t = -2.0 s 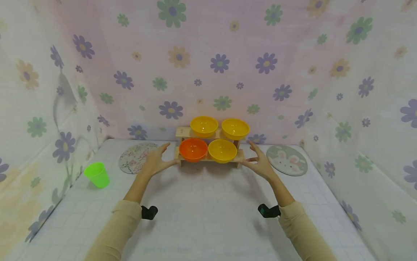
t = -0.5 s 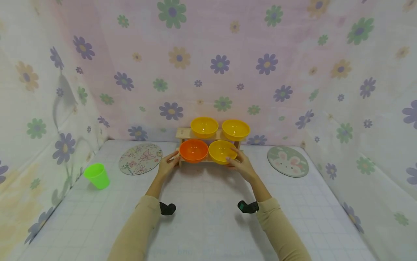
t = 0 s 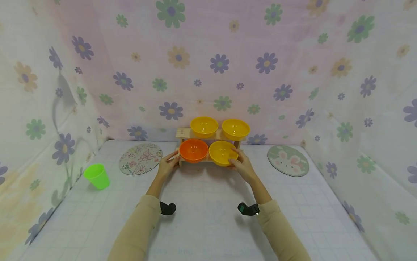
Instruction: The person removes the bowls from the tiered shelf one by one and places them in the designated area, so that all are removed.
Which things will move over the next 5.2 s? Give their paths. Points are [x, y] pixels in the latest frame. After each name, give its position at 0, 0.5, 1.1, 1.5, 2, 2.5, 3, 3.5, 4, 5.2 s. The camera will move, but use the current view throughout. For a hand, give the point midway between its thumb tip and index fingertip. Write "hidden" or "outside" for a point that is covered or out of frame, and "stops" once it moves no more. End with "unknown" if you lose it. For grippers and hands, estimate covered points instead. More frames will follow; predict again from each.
yellow plastic bowl: [223, 154] [221, 163] [212, 175] [202, 180] [198, 182] stops
orange plastic bowl: [194, 151] [194, 151] [194, 151] [194, 151] [194, 151] [194, 151] [194, 151] [194, 151] [192, 151] [207, 152]
right hand: [234, 154] [232, 164] [223, 176] [213, 180] [208, 183] [213, 177] [219, 154] [210, 146] [203, 148] [220, 150]

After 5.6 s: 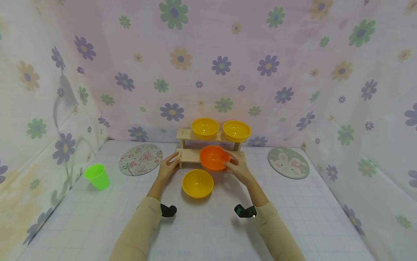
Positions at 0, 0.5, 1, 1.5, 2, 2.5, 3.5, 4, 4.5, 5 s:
orange plastic bowl: [214, 158] [220, 162] [224, 170] [228, 177] [229, 181] stops
right hand: [227, 157] [233, 161] [237, 169] [241, 176] [242, 181] [242, 183] [252, 161] [255, 142] [250, 132] [248, 129]

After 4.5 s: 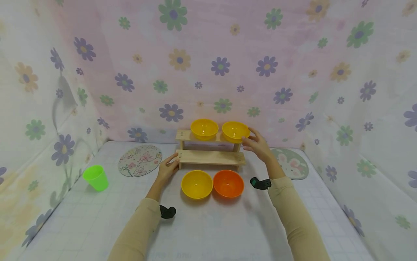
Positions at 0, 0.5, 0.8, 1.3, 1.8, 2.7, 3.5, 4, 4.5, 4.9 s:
yellow plastic bowl: [236, 132] [235, 132] [235, 132] [239, 133] [243, 139] [251, 153] [259, 165] [259, 174] [258, 178] [258, 180]
right hand: [250, 133] [247, 130] [247, 130] [251, 132] [255, 138] [263, 152] [271, 164] [270, 173] [270, 178] [269, 180]

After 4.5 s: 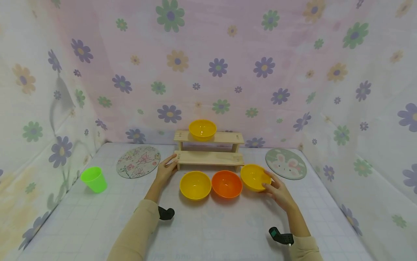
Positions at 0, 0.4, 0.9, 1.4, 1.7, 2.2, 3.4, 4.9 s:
right hand: [268, 178] [267, 180] [267, 182] [270, 179] [276, 168] [267, 155] [228, 131] [213, 128]

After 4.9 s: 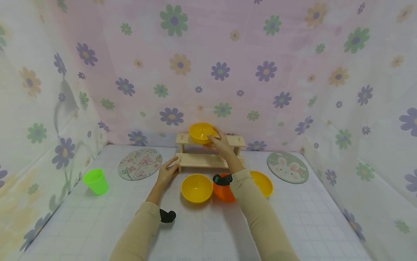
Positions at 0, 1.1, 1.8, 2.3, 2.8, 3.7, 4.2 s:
yellow plastic bowl: [203, 133] [207, 139] [211, 147] [214, 152] [218, 156] [235, 165] [253, 166]
right hand: [214, 131] [219, 138] [223, 145] [226, 150] [230, 154] [247, 164] [266, 166]

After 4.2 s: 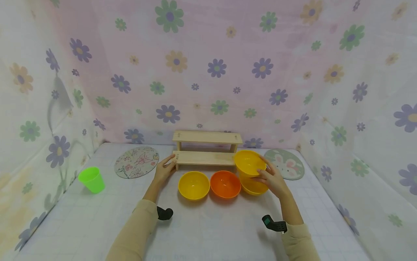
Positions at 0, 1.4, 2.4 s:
yellow plastic bowl: [250, 164] [285, 175] [284, 183]
right hand: [263, 163] [298, 174] [297, 183]

